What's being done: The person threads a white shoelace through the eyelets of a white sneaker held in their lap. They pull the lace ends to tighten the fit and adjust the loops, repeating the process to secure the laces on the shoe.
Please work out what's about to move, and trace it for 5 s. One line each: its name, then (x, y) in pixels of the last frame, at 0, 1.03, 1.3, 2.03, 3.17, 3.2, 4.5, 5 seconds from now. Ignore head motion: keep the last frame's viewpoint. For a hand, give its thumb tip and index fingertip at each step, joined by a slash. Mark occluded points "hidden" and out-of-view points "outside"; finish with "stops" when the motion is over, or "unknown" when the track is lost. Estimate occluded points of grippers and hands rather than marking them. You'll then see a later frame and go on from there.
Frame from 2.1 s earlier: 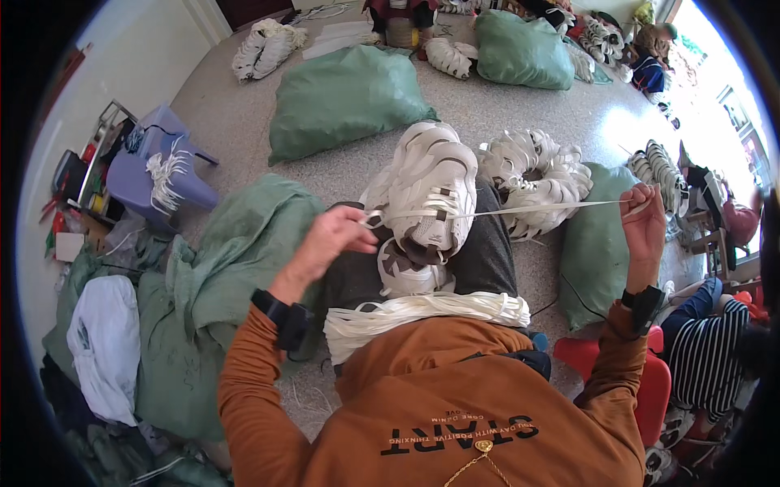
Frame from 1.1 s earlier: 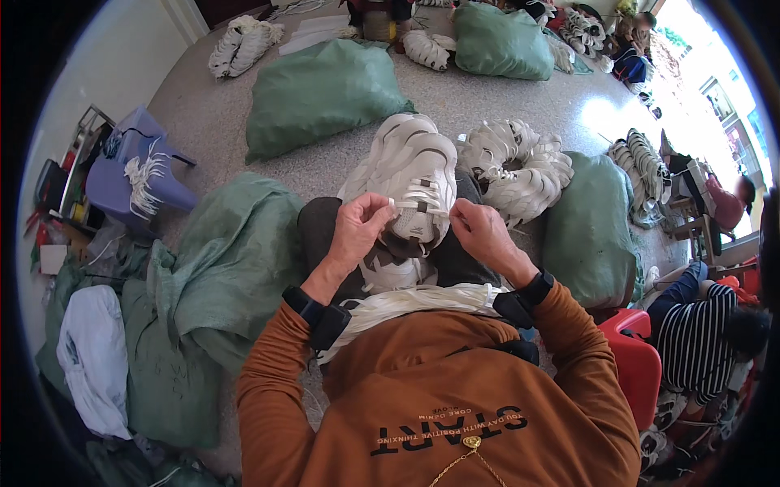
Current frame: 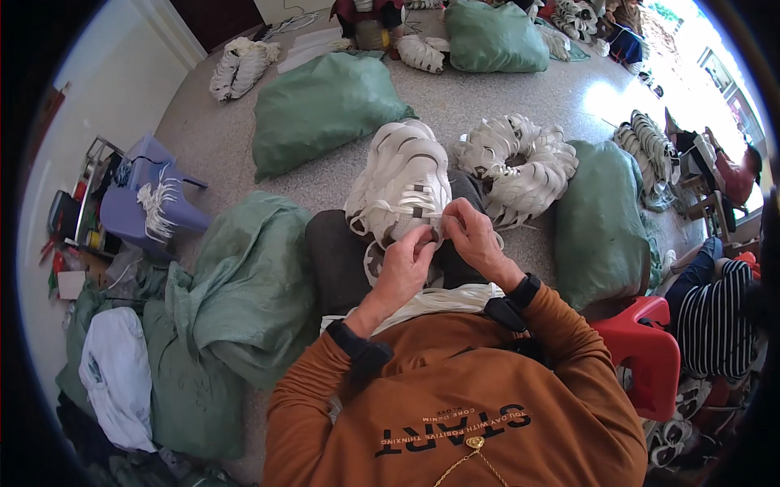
left hand: (432, 243)/(432, 229) (378, 259)/(373, 244) (416, 238)/(413, 226) (357, 325)/(361, 322) (391, 221)/(389, 203) (391, 221)/(389, 203) (391, 222)/(386, 221) (393, 220)/(386, 218)
right hand: (447, 220)/(449, 217) (441, 216)/(443, 207) (439, 227)/(440, 220) (433, 235)/(440, 223) (411, 220)/(399, 215) (411, 219)/(399, 215) (410, 222)/(419, 216) (501, 269)/(508, 268)

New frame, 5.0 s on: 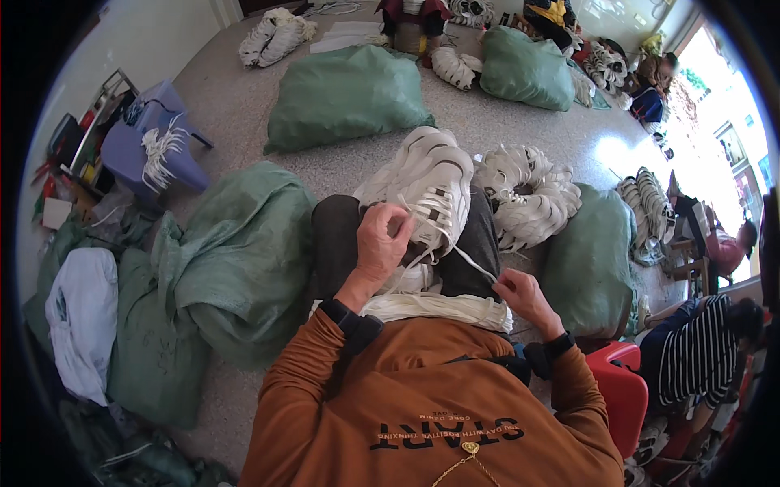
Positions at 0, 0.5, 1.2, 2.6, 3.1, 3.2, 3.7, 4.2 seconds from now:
flat white shoelace: (433, 220) (430, 215) (433, 211) (432, 221) (437, 205) (436, 202) (432, 211) (437, 214)
left hand: (408, 219)/(402, 215) (398, 195)/(402, 189) (428, 228)/(418, 231) (404, 226)/(406, 211) (432, 245)/(438, 232) (433, 246)/(439, 230) (434, 238)/(433, 232) (453, 250)/(449, 260)
right hand: (497, 288)/(504, 288) (451, 252)/(452, 245) (435, 238)/(438, 229) (446, 257)/(449, 245) (447, 266)/(451, 256) (443, 270)/(444, 262) (439, 274)/(439, 273) (441, 261)/(442, 247)

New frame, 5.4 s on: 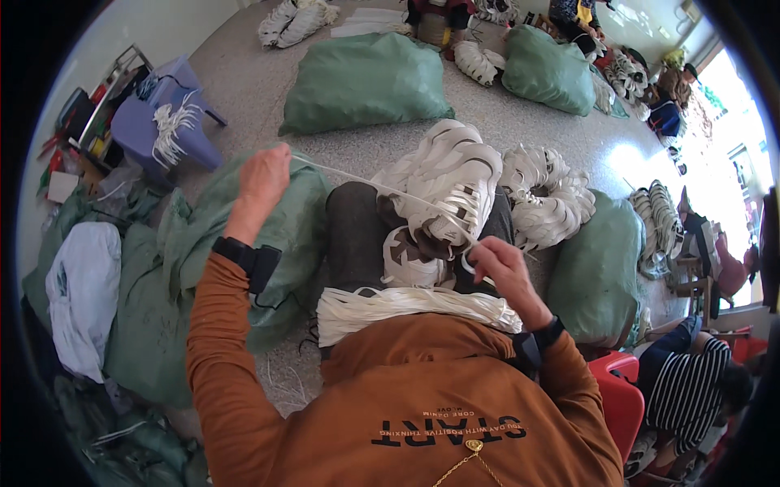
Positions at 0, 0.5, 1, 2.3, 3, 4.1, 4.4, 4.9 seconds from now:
left hand: (286, 158)/(284, 157) (373, 245)/(383, 243) (384, 225)/(385, 228) (462, 255)/(458, 238) (460, 234)/(462, 232) (409, 272)/(411, 267) (440, 262)/(441, 260) (432, 247)/(437, 249)
right hand: (479, 248)/(473, 258) (629, 210)/(622, 225) (535, 222)/(529, 216) (479, 241)/(479, 239) (477, 244)/(479, 239) (475, 249)/(475, 237) (477, 230)/(480, 225) (466, 243)/(472, 240)

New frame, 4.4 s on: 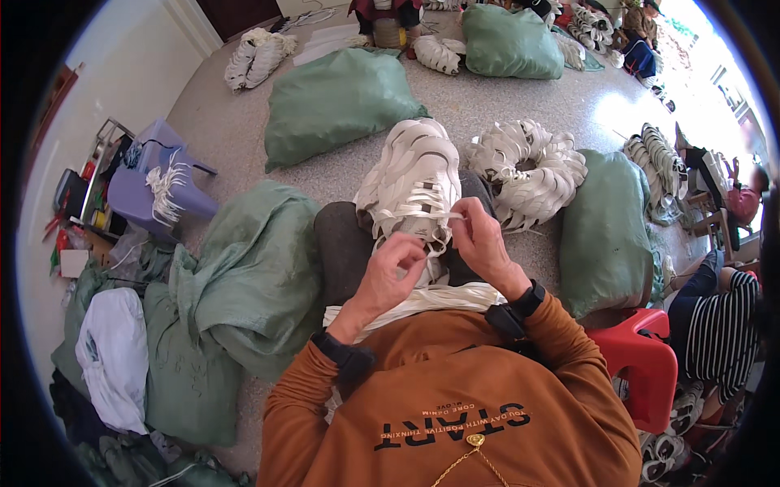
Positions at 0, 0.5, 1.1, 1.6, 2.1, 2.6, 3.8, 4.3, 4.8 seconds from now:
white sneaker upper: (425, 192) (422, 194) (426, 196) (425, 188) (426, 194) (425, 192) (429, 193) (427, 195) (395, 180)
flat white shoelace: (422, 212) (422, 212) (423, 217) (415, 205) (419, 215) (426, 215) (446, 217) (379, 199) (379, 199)
left hand: (422, 261)/(422, 259) (412, 249)/(418, 249) (395, 261)/(386, 254) (396, 223)/(395, 213) (398, 225)/(393, 220) (394, 215)/(396, 215) (396, 215)/(397, 213) (400, 227)/(389, 210) (399, 277)/(394, 274)
right hand: (453, 222)/(455, 216) (445, 237)/(452, 233) (445, 237)/(455, 227) (413, 229)/(404, 224) (488, 264)/(491, 263) (464, 261)/(465, 260) (484, 254)/(480, 250) (461, 221)/(456, 206) (414, 176)/(429, 184)

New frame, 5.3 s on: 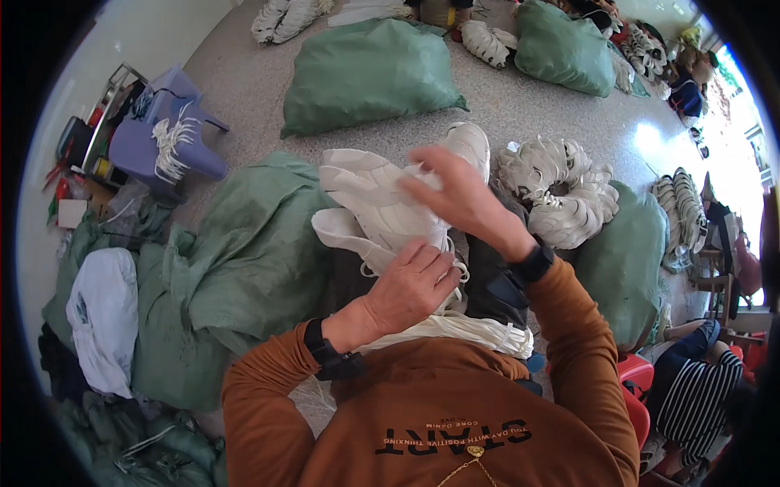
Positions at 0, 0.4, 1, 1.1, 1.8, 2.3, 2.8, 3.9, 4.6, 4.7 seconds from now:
white sneaker upper: (396, 231) (407, 272) (437, 282) (437, 282) (437, 282) (437, 282) hidden hidden hidden hidden
stack of white sneaker uppers: (463, 149) (426, 174) (449, 189) (452, 187) (418, 181) (410, 154) (482, 231) (478, 201) (462, 224) (463, 225)
left hand: (440, 288)/(450, 271) (439, 302)/(447, 280) (396, 255)/(388, 221) (404, 236)/(399, 199) (395, 235)/(391, 202) (381, 223)/(370, 184) (402, 264)/(415, 233) (433, 254)/(430, 219) (451, 268)/(466, 238) (450, 270)/(466, 241)
right hand: (407, 180)/(420, 156) (410, 165)/(421, 142) (495, 218)/(483, 200) (499, 219)/(486, 200) (449, 197)/(472, 182) (490, 147)/(493, 138) (519, 220)/(522, 203) (478, 277)/(501, 230) (468, 331)/(471, 325) (464, 332)/(467, 326)

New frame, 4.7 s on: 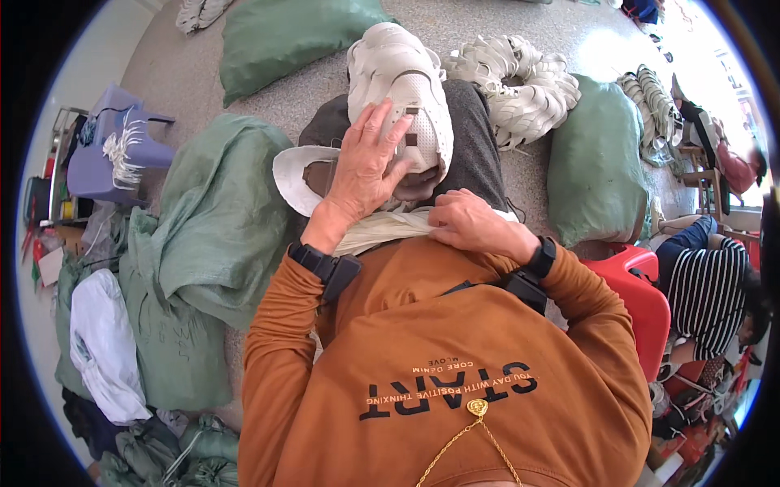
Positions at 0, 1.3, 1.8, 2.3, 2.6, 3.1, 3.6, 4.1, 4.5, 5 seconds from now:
flat white shoelace: hidden hidden (416, 189) (402, 283) (376, 249) (431, 169) (433, 188) (383, 195) (456, 182) (453, 184)
left hand: (401, 156)/(407, 118) (380, 216)/(378, 216) (401, 191)/(400, 193) (354, 296)/(350, 307) (262, 268)/(268, 275) (244, 212)/(241, 215) (324, 193)/(313, 170) (372, 136)/(377, 102) (433, 179)/(420, 150) (436, 174)/(430, 154)
right hand: (437, 225)/(440, 219) (440, 235)/(437, 233) (412, 191)/(397, 192) (465, 256)/(458, 264) (512, 233)/(505, 250) (672, 161)/(665, 190) (553, 122)/(543, 120) (414, 181)/(414, 181) (471, 132)/(467, 134) (472, 160)/(468, 159)

